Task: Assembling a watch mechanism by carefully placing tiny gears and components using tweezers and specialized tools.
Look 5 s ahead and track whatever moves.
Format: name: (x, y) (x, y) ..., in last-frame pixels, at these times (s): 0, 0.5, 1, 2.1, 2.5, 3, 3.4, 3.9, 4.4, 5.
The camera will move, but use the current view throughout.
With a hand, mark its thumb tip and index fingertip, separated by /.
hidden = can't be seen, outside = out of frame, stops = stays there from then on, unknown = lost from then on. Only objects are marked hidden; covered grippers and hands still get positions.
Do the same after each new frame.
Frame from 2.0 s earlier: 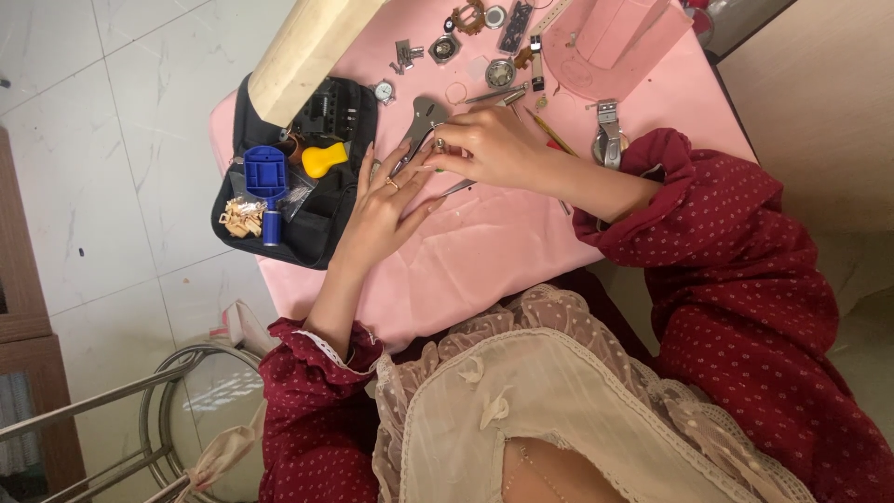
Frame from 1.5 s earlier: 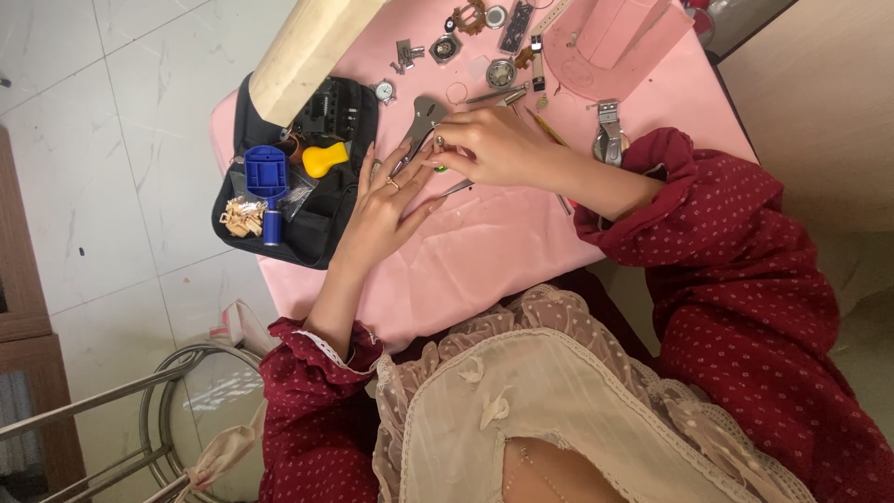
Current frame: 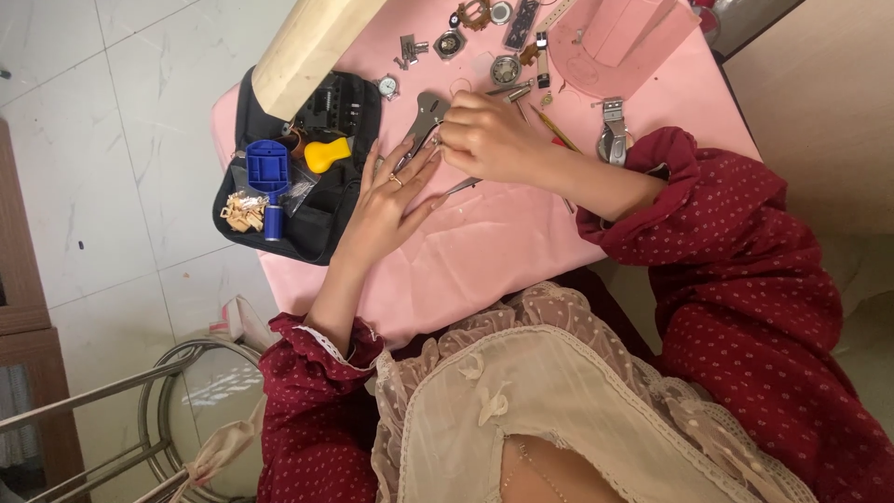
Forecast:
small metal precision screwdriver: (436, 142) (459, 95) (462, 83) (469, 106) (470, 101) (468, 102) (467, 105) (460, 122) stops
left hand: (443, 198)/(442, 157) (440, 194)/(441, 155) (450, 201)/(461, 171) (447, 206)/(464, 201) (446, 206)/(464, 198) (446, 206)/(464, 196) (446, 206)/(464, 194) (448, 201)/(448, 155) stops
right hand: (437, 138)/(457, 146) (440, 96)/(472, 103) (451, 77)/(466, 83) (470, 121)/(503, 124) (478, 107)/(507, 113) (470, 111)/(502, 117) (467, 116)/(500, 120) (454, 134)/(470, 134) stops

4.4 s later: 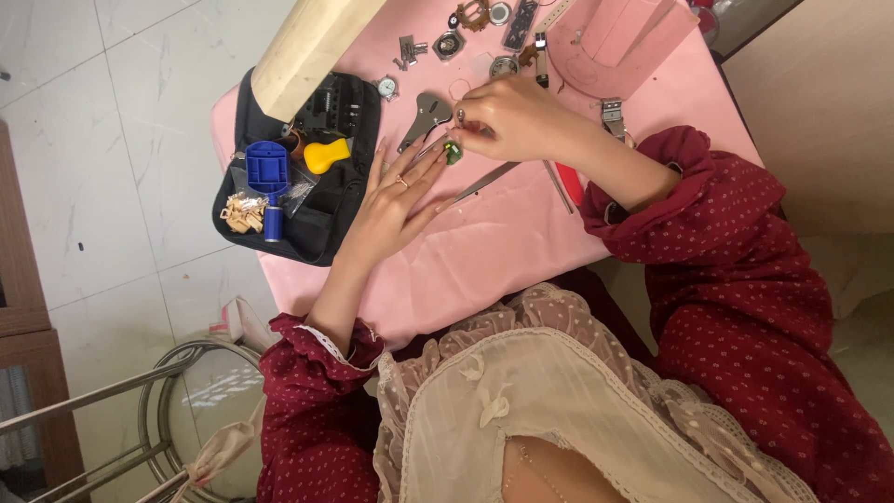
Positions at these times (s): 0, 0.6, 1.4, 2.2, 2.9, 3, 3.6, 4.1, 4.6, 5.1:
right hand: (453, 134)/(467, 133) (450, 136)/(464, 135) (451, 148)/(467, 147) (451, 144)/(467, 144) (444, 139)/(459, 130) (445, 138)/(458, 131) (445, 137)/(461, 132) (440, 134)/(467, 137) stops

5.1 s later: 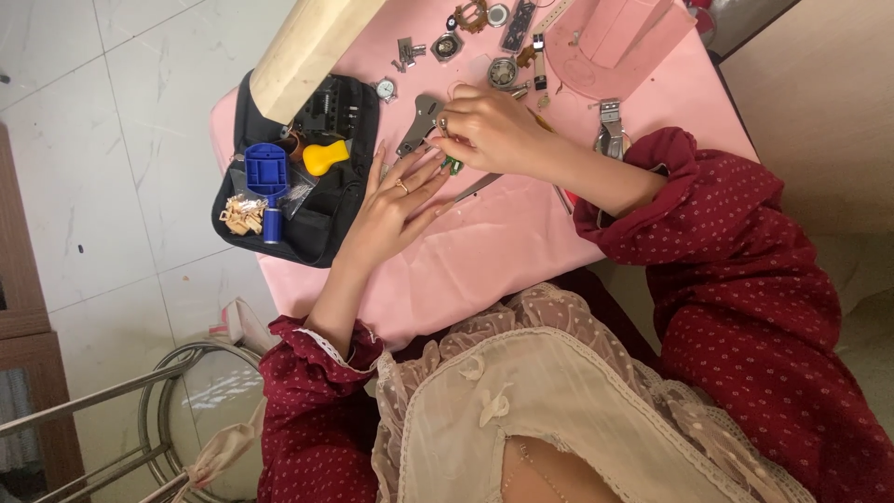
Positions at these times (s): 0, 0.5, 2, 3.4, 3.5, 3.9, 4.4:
right hand: (433, 137)/(460, 137) (430, 145)/(442, 126) (433, 141)/(464, 139) (436, 145)/(444, 130) (435, 144)/(445, 131) (433, 138)/(459, 138) (432, 136)/(470, 142)

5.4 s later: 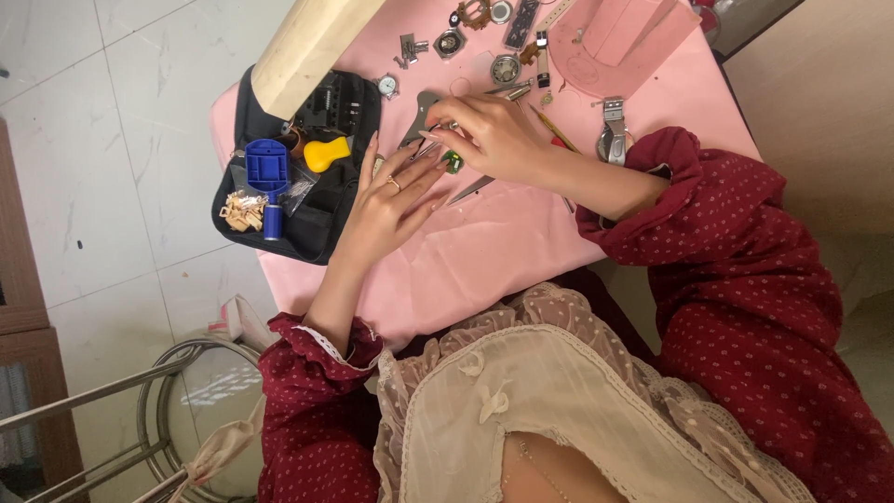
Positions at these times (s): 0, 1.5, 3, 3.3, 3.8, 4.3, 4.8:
right hand: (433, 129)/(432, 120) (434, 133)/(426, 130) (434, 145)/(428, 142) stops

